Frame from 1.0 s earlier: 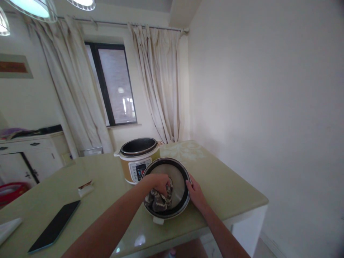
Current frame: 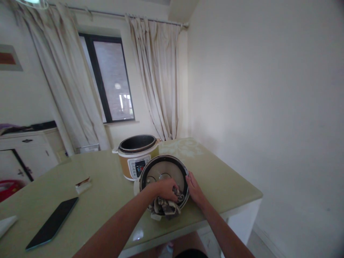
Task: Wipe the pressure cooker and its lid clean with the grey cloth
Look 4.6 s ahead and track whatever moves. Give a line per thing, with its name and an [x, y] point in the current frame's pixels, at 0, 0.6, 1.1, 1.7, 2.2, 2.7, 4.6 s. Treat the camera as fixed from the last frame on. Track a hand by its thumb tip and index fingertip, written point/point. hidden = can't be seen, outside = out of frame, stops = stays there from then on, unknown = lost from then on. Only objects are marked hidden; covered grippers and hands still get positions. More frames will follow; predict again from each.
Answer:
grey patterned cloth: [167, 204] [156, 184] [169, 199] [160, 181] [169, 198] [152, 178] [160, 199]
left hand: [176, 201]/[178, 196] [164, 166]/[165, 163] [179, 194]/[182, 185] [166, 170]/[169, 165] [181, 190]/[180, 183] [160, 180]/[165, 177] [166, 198]/[170, 193]

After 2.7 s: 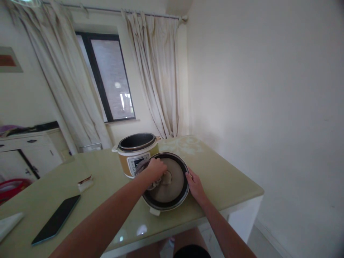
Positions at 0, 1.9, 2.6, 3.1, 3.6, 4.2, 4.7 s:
grey patterned cloth: [151, 176] [159, 196] [152, 170] [170, 194] [152, 182] [169, 184] [162, 197]
left hand: [160, 177]/[164, 175] [165, 195]/[169, 190] [172, 165]/[174, 165] [175, 196]/[181, 191] [156, 182]/[161, 181] [182, 177]/[182, 172] [170, 199]/[174, 190]

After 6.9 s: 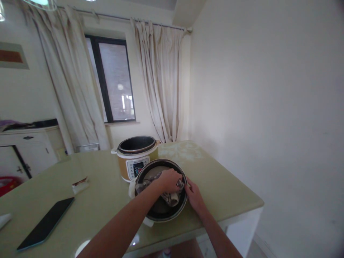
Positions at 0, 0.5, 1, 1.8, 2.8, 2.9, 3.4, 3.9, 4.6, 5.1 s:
pressure cooker lid: [161, 191] [162, 192] [160, 193] [168, 191] [170, 189] [170, 190] [170, 188] [171, 189] [172, 185] [170, 185]
grey patterned cloth: [168, 192] [155, 195] [169, 193] [168, 191] [169, 189] [172, 184] [171, 187] [170, 186] [173, 178] [177, 183]
left hand: [179, 187]/[179, 183] [161, 192]/[166, 187] [178, 186]/[178, 182] [151, 174]/[152, 170] [143, 186]/[146, 181] [143, 186]/[146, 181] [143, 185]/[146, 179] [150, 186]/[149, 182] [152, 192]/[152, 179] [151, 190]/[150, 179]
right hand: [183, 182]/[179, 175] [183, 181]/[178, 175] [183, 183]/[178, 179] [188, 178]/[185, 176] [163, 183]/[159, 181] [171, 174]/[165, 172] [167, 200]/[166, 184] [159, 192]/[163, 181] [166, 181]/[167, 171] [169, 182]/[172, 175]

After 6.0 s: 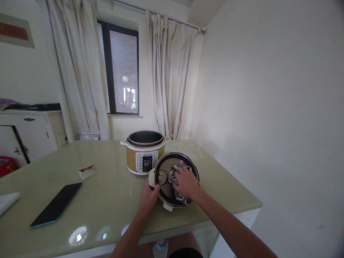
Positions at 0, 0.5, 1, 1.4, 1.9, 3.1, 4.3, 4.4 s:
grey patterned cloth: [181, 182] [181, 181] [178, 173] [180, 178] [164, 181] [176, 182] [175, 165] [180, 166]
right hand: [171, 183]/[174, 176] [173, 179]/[174, 172] [171, 168]/[172, 163] [176, 183]/[174, 170] [157, 180]/[154, 170] [178, 193]/[171, 178] [170, 166]/[168, 158] [176, 167]/[174, 158]

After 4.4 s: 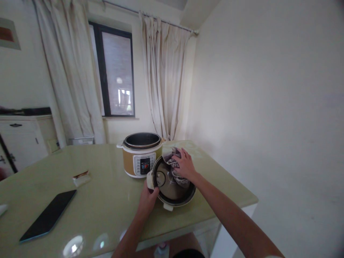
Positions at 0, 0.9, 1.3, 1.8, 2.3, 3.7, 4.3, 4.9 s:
grey patterned cloth: [178, 167] [180, 172] [167, 186] [187, 190] [166, 184] [166, 190] [169, 185] [171, 182]
right hand: [175, 169]/[172, 159] [177, 174]/[173, 162] [160, 183]/[154, 176] [185, 191]/[181, 189] [161, 185]/[159, 172] [160, 189]/[161, 175] [160, 180]/[160, 163] [188, 177]/[186, 180]

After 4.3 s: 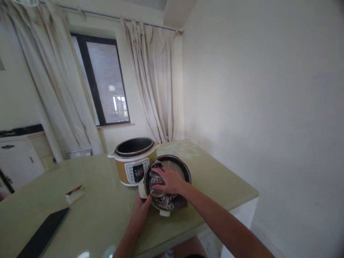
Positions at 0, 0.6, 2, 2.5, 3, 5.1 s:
pressure cooker lid: [167, 183] [173, 181] [179, 167] [167, 145] [171, 146] [171, 146]
grey patterned cloth: [164, 189] [168, 186] [140, 198] [146, 209] [146, 210] [231, 169]
inner pot with black lining: [134, 147] [134, 147] [134, 147] [134, 147] [134, 147] [180, 169]
left hand: [151, 191]/[148, 182] [151, 191]/[143, 177] [144, 184]/[147, 172] [148, 195]/[150, 184] [148, 194]/[149, 184] [184, 182]/[182, 181]
right hand: [154, 186]/[154, 168] [185, 179]/[183, 181] [201, 168]/[199, 174] [187, 149]/[186, 153] [190, 151]/[191, 153] [222, 168]/[224, 164]

